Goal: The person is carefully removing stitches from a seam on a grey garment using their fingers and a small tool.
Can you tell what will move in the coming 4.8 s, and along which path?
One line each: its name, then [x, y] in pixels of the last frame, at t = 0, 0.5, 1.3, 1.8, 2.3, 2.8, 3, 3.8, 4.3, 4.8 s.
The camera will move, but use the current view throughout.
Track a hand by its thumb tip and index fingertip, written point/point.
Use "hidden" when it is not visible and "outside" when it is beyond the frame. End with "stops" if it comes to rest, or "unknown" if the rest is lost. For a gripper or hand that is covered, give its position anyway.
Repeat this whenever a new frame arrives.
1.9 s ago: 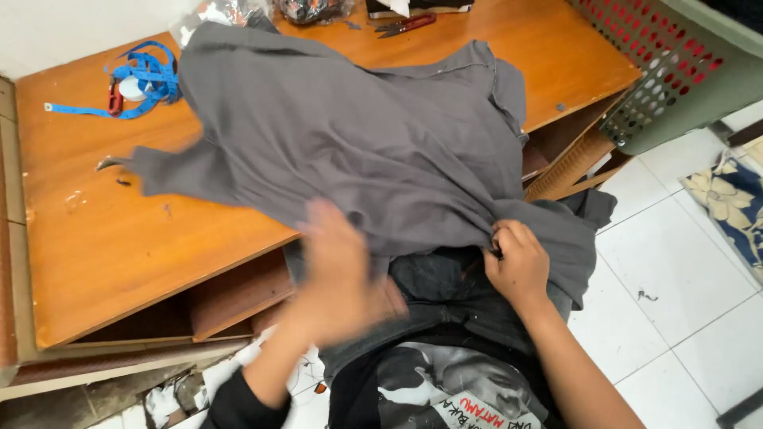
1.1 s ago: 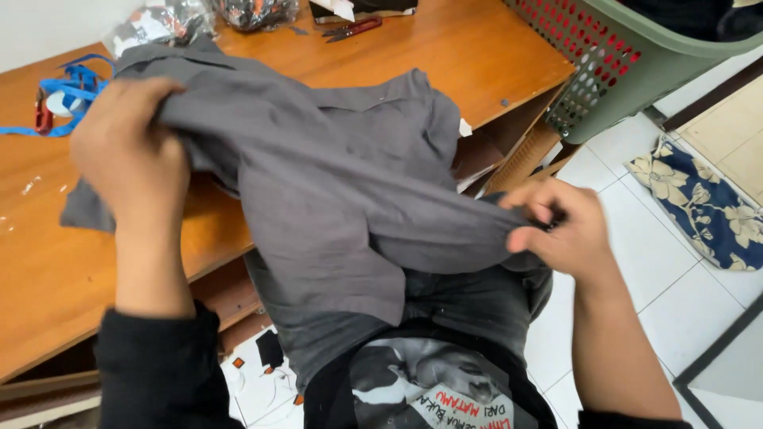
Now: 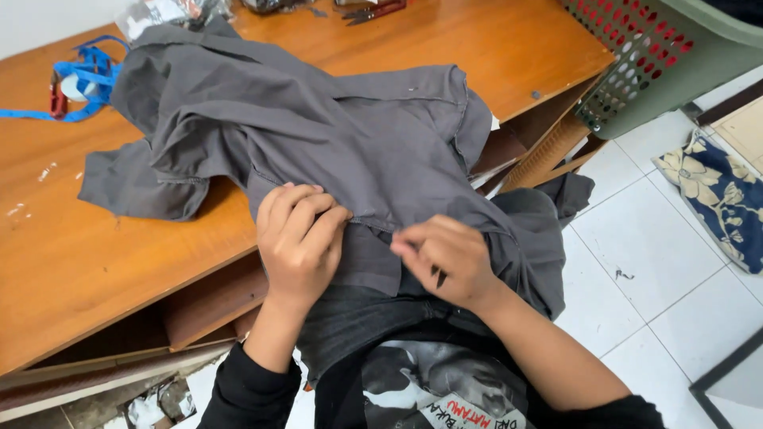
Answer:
small black thread snips: [438, 275] [416, 225] [421, 240] [419, 245] [420, 234] [438, 231] [416, 245] [415, 253] [415, 258] [408, 262]
left hand: [343, 196]/[349, 211] [339, 212]/[348, 226] [335, 215]/[349, 226] [345, 227]/[349, 233] [372, 227]/[368, 229] [366, 233]/[360, 227] [372, 239]/[369, 232] [362, 252]/[365, 244] [362, 254]/[361, 250] [355, 258]/[353, 249]
right hand: [397, 241]/[429, 266] [371, 209]/[415, 232] [371, 216]/[411, 241] [377, 216]/[409, 250] [376, 216]/[412, 245] [410, 228]/[409, 207] [389, 252]/[400, 221] [407, 265]/[394, 261] [402, 255]/[394, 235] [392, 259]/[398, 240]

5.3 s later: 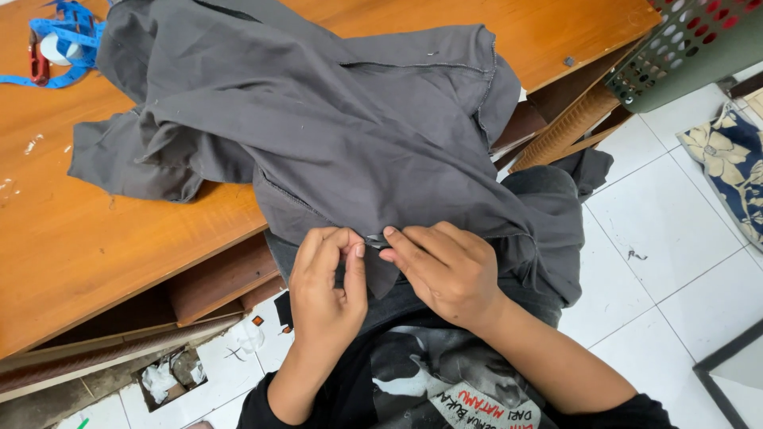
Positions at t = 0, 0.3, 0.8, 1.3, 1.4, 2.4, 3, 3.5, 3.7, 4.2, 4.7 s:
grey garment: [340, 131] [339, 132] [337, 135] [337, 135] [333, 138] [312, 135] [313, 138] [306, 160] [293, 168] [316, 160] [319, 158]
small black thread snips: [378, 244] [375, 243] [372, 246] [435, 252] [421, 248] [478, 129] [505, 152] [535, 192] [533, 208] [533, 212] [524, 215]
left hand: [359, 250]/[360, 244] [363, 251]/[362, 246] [362, 251]/[363, 248] [231, 245]/[251, 261] [215, 204]/[214, 217] [87, 233]/[97, 235] [128, 160]/[85, 129] [103, 213]/[83, 177] [359, 231]/[361, 215] [396, 231]/[396, 229] [368, 233]/[377, 232]
right hand: [387, 245]/[390, 231] [385, 245]/[384, 232] [381, 245]/[382, 234] [387, 264]/[423, 217] [369, 261]/[413, 233] [439, 116]/[453, 121] [483, 141]/[489, 158] [489, 196]/[531, 205] [482, 207]/[529, 229] [484, 210]/[527, 227] [477, 213]/[518, 227]

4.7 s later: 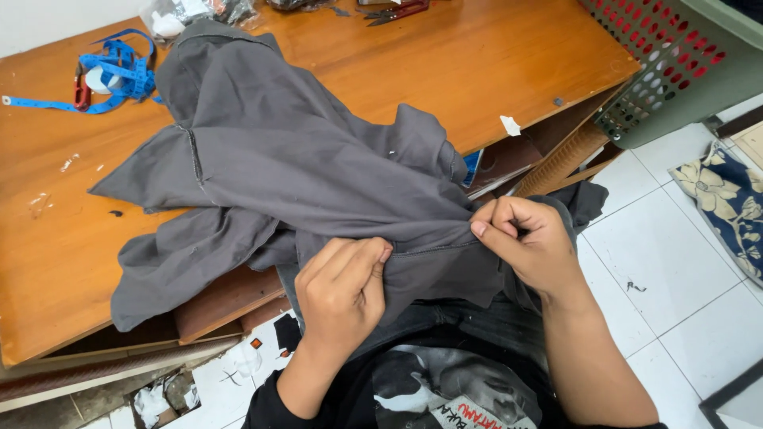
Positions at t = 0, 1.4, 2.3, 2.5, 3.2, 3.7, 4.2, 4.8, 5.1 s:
small black thread snips: [522, 231] hidden [506, 270] [496, 269] [511, 267] [456, 308] [462, 289] [421, 278] [430, 276]
left hand: [378, 249]/[386, 248] [379, 266]/[376, 260] [359, 298]/[360, 310] [386, 315]/[374, 327] [400, 255]/[400, 244] [406, 286]/[410, 267] [321, 220]/[326, 242] [305, 241]/[318, 265] [308, 241]/[320, 265]
right hand: [479, 230]/[517, 242] [403, 265]/[401, 248] [468, 257]/[480, 243] [457, 254]/[462, 247] [475, 242]/[472, 245] [435, 277]/[435, 277] [439, 258]/[435, 255] [400, 248]/[388, 260] [410, 247]/[406, 271]

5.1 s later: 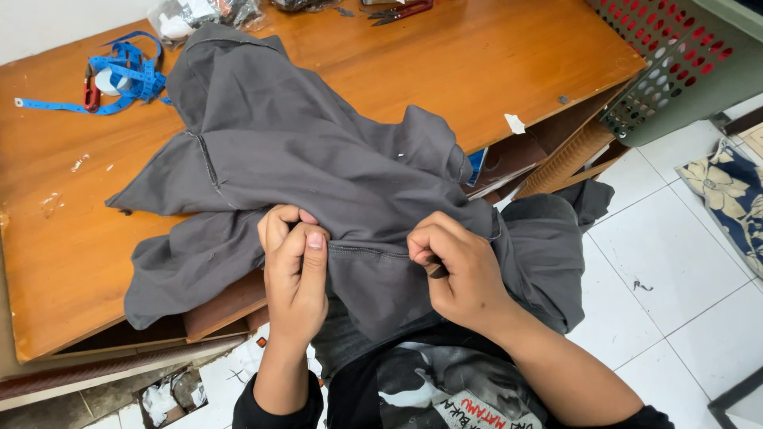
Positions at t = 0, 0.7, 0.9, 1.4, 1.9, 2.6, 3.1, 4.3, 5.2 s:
small black thread snips: [435, 268] [458, 280] [466, 287] [478, 268] [433, 265] [428, 267] [428, 268] [452, 262] [432, 289]
left hand: [316, 234]/[327, 257] [428, 282]/[421, 264] [423, 284]/[417, 272] [425, 279]/[417, 264] [421, 266]/[421, 260] [417, 260]/[422, 258] [416, 260]/[419, 258] [419, 266]/[390, 220] [410, 257]/[405, 264]
right hand: [415, 239]/[411, 263] [434, 258]/[435, 268] [439, 265]/[440, 272] [463, 273]/[461, 249] [436, 268]/[428, 248] [439, 264]/[429, 249] [435, 262]/[425, 253] [413, 269]/[420, 261] [408, 268]/[403, 269]

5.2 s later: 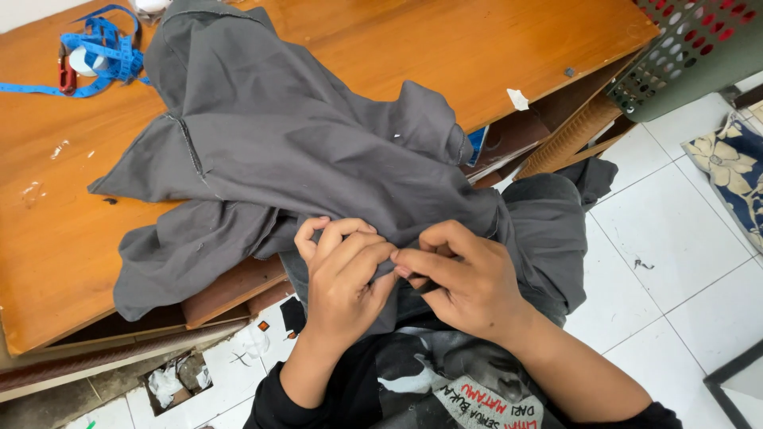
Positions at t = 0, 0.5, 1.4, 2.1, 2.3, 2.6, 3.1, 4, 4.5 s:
small black thread snips: [427, 281] [467, 252] [415, 260] [409, 260] [410, 255] [409, 256] [405, 260] [485, 242] hidden
right hand: [402, 259]/[397, 260] [425, 251]/[425, 240] [418, 257]/[417, 254] [415, 257]/[415, 257] [418, 254]/[418, 254] [416, 253]/[418, 253] [414, 254]/[416, 254] [460, 252]/[448, 260] [394, 288]/[402, 246]

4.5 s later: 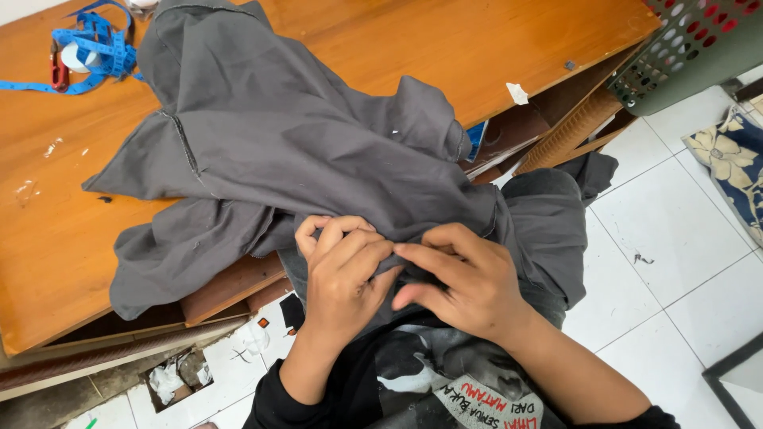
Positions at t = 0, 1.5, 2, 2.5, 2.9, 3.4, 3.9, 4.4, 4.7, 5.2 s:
small black thread snips: hidden [394, 268] [397, 261] [396, 258] [394, 259] [451, 255] [450, 255] [485, 229] [460, 245] [473, 235]
left hand: [406, 242]/[398, 252] [390, 250]/[383, 250] [391, 247]/[382, 251] [391, 244]/[382, 251] [391, 245]/[384, 251] [393, 251]/[386, 251] [394, 245]/[358, 255] [398, 246]/[365, 250] [390, 266]/[340, 240] [336, 218]/[321, 206]
right hand: [393, 288]/[401, 245] [403, 261]/[396, 250] [404, 256]/[400, 241] [404, 255]/[397, 241] [404, 257]/[397, 246] [451, 264]/[410, 233] [424, 236]/[412, 242] [449, 212]/[442, 224] [419, 245]/[424, 240] [437, 226]/[437, 235]

